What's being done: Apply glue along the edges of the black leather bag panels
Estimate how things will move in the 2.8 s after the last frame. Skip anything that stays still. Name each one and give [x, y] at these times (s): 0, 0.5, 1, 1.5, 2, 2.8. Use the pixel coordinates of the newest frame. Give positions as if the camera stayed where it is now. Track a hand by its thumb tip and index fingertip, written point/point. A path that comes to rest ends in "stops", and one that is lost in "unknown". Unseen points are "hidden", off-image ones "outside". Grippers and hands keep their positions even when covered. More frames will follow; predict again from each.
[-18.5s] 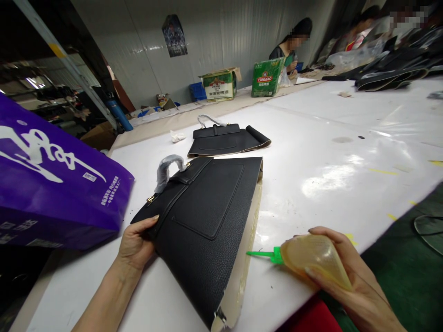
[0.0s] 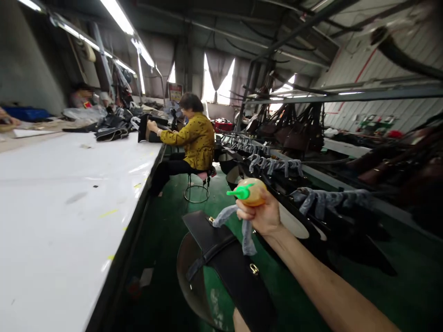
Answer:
glue bottle with green nozzle: [252, 192] [266, 184] [313, 171] [319, 177] [329, 180] [344, 181]
black leather bag panel with wrapped handle: [225, 267] [255, 244] [290, 227] [296, 225] [313, 231] [324, 229]
right hand: [261, 187]/[245, 187] [269, 178]/[260, 182] [320, 165]/[310, 166] [324, 173]/[317, 173] [329, 174]/[322, 174] [351, 179]/[348, 176]

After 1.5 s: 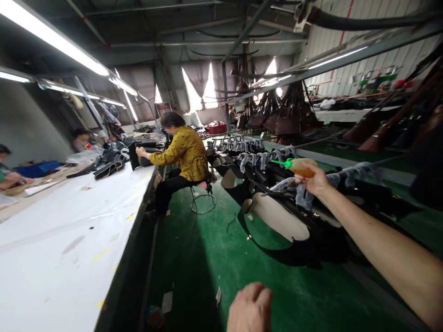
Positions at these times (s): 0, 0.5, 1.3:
glue bottle with green nozzle: [301, 167] [313, 167] [323, 168]
black leather bag panel with wrapped handle: [287, 226] [307, 229] [311, 227]
right hand: [304, 162]/[298, 163] [311, 161]/[305, 163] [329, 164]/[326, 161]

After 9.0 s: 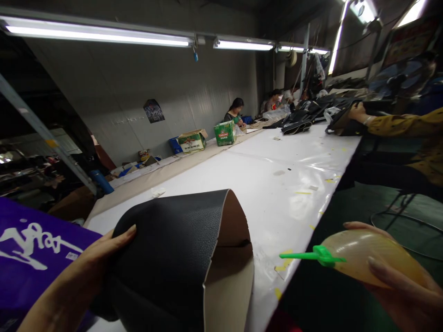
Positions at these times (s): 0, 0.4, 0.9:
glue bottle with green nozzle: [365, 257] [339, 256] [304, 253]
black leather bag panel with wrapped handle: [179, 260] [177, 249] [200, 240]
left hand: [144, 230]/[147, 223] [157, 201]/[159, 194] [195, 191]/[196, 185]
right hand: [358, 255]/[349, 227] [336, 255]/[329, 228] [297, 258]/[300, 235]

